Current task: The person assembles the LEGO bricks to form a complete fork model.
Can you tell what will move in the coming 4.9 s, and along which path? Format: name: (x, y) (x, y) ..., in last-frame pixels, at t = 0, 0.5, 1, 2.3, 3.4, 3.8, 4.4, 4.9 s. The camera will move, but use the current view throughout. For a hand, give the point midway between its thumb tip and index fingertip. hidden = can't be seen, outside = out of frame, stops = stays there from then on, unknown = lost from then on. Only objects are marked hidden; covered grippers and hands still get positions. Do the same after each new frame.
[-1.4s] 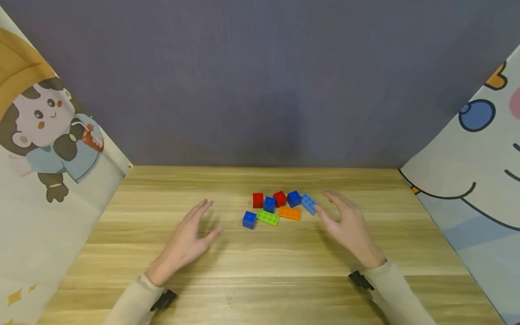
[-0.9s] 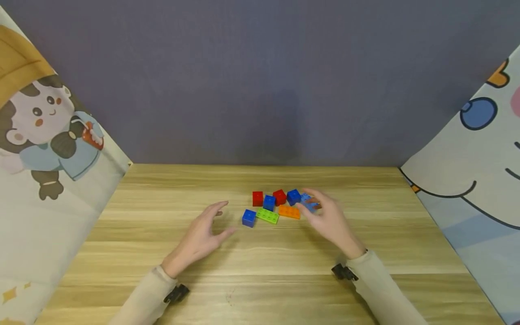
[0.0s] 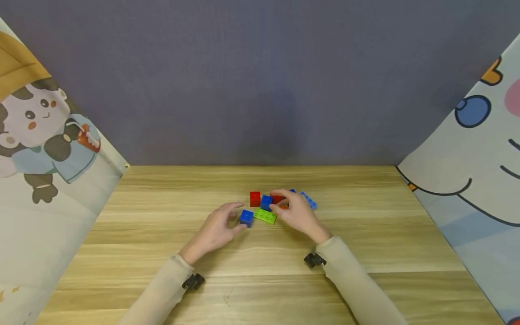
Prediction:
dark blue square LEGO brick: (246, 218) (246, 218) (249, 221) (259, 237) stops
dark blue square LEGO brick: (266, 203) (267, 202) (267, 202) (267, 202) (266, 202) (264, 202) (263, 206) (263, 215)
left hand: (246, 216) (248, 217) (249, 223) (258, 241) stops
right hand: (272, 201) (269, 202) (268, 203) (269, 203) (269, 203) (267, 202) (267, 206) (268, 216)

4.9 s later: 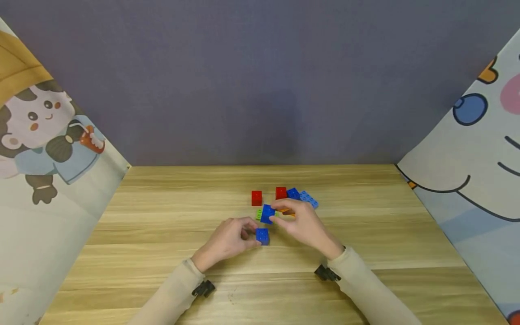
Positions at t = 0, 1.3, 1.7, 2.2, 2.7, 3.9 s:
dark blue square LEGO brick: (267, 214) (262, 229) stops
right hand: (272, 215) (265, 232) stops

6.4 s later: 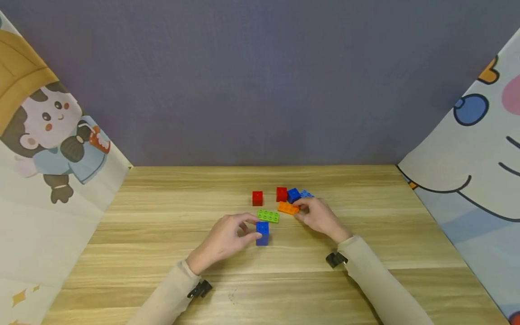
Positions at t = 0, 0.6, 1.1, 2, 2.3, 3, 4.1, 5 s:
dark blue square LEGO brick: (262, 240) (241, 232) (219, 228) (205, 227) stops
dark blue square LEGO brick: (262, 229) (240, 222) (217, 218) (202, 216) stops
left hand: (262, 231) (240, 224) (215, 220) (198, 218) (199, 216) (204, 213) (245, 224) (261, 219)

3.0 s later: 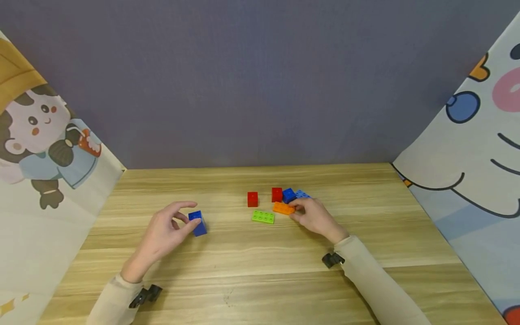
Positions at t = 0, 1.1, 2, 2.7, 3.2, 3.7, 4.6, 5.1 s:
orange rectangular LEGO brick: (284, 209) (285, 209) (286, 218) (284, 230) stops
lime green rectangular LEGO brick: (263, 217) (263, 217) (263, 217) (263, 216) (263, 217) (263, 217) (260, 222) (259, 232)
left hand: (198, 215) (240, 226) (256, 220) (263, 217) (264, 218) (262, 218) (259, 222) (258, 234)
right hand: (291, 213) (292, 213) (294, 221) (292, 232) stops

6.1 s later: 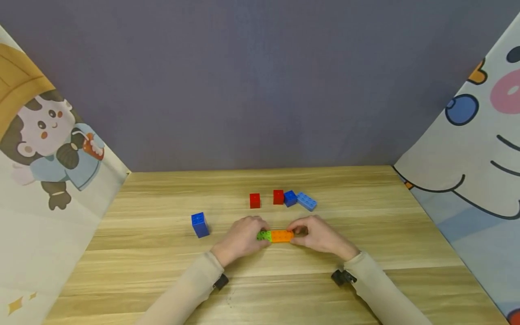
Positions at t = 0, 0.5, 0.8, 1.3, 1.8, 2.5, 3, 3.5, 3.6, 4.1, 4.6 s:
dark blue square LEGO brick: (291, 199) (291, 199) (291, 199) (291, 199) (291, 199) (291, 199) (290, 198) (289, 200) (289, 201) (291, 206) (293, 213)
right hand: (291, 239) (289, 239) (289, 239) (290, 225) (294, 205) (292, 196) (292, 196) (291, 199) (291, 199) (295, 204) (296, 211)

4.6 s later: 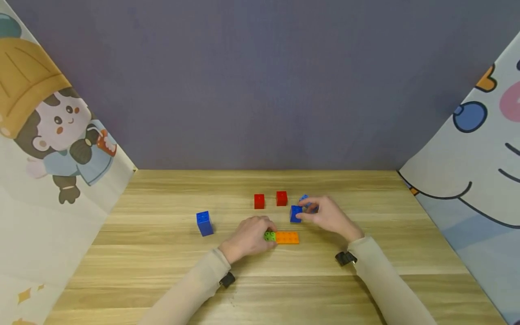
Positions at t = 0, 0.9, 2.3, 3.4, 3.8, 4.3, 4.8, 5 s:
dark blue square LEGO brick: (297, 214) (295, 229) (294, 234) stops
right hand: (300, 212) (298, 230) (297, 237) (296, 204) (291, 198) (286, 196) stops

